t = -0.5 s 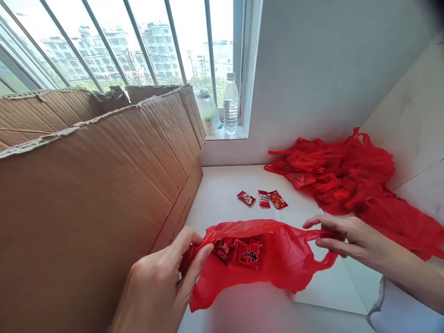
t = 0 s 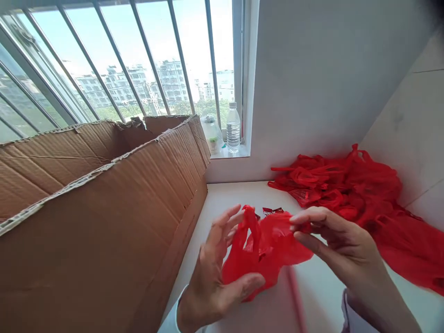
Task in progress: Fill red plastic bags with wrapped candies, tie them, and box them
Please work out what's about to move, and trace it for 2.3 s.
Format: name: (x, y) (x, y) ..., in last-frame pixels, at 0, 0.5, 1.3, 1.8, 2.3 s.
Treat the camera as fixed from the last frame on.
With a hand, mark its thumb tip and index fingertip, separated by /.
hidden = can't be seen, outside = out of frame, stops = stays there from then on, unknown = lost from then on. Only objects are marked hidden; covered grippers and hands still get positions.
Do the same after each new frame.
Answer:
red plastic bag of candies: (264, 250) (266, 267) (262, 267) (250, 279) (258, 281)
left hand: (266, 279)/(241, 210) (261, 242)/(268, 232) (244, 222)/(248, 233) (250, 237)/(255, 238) (246, 247)/(253, 262)
right hand: (298, 238)/(296, 226) (268, 252)/(251, 236) (270, 222)/(266, 227) (269, 277)/(264, 284) (251, 236)/(235, 230)

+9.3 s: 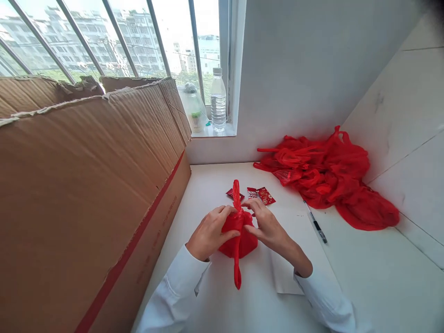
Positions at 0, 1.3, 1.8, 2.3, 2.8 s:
red plastic bag of candies: (238, 236) (236, 238) (236, 236) (240, 237) (240, 223)
left hand: (240, 231)/(241, 218) (237, 216)/(238, 221) (230, 213)/(232, 219) (234, 222)/(238, 218) (230, 211)/(223, 199)
right hand: (249, 225)/(239, 210) (244, 215)/(244, 217) (247, 209)/(251, 216) (246, 215)/(245, 215) (258, 211)/(256, 198)

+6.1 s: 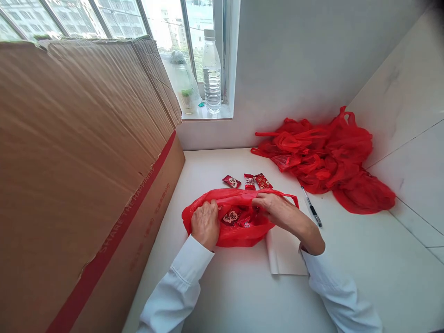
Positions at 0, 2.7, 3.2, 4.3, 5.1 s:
red plastic bag of candies: (234, 218) (244, 262) (230, 237) (238, 229) (234, 235)
left hand: (212, 216)/(214, 208) (241, 231)/(229, 251) (227, 200)/(235, 206) (223, 210)/(219, 215) (182, 235)/(187, 228)
right hand: (265, 209)/(257, 215) (238, 259)/(220, 243) (242, 223)/(237, 226) (257, 187)/(251, 189) (237, 242)/(224, 207)

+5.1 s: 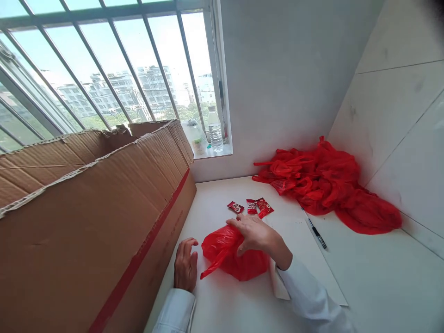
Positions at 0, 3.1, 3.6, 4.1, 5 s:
red plastic bag of candies: (236, 253) hidden (119, 137) (143, 202) hidden
left hand: (193, 252)/(198, 248) (160, 189)/(161, 189) unknown

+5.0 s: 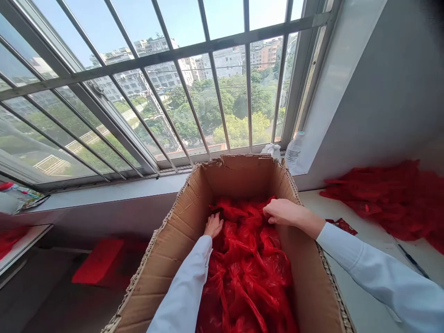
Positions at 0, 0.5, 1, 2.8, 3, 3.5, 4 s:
knotted red plastic bag: hidden hidden hidden outside (422, 217) (379, 285) (366, 279)
right hand: (273, 220)/(270, 219) (267, 212)/(264, 213) (268, 200)/(261, 203) outside (438, 216)/(420, 206) (386, 274)/(374, 263) (371, 265)/(367, 267)

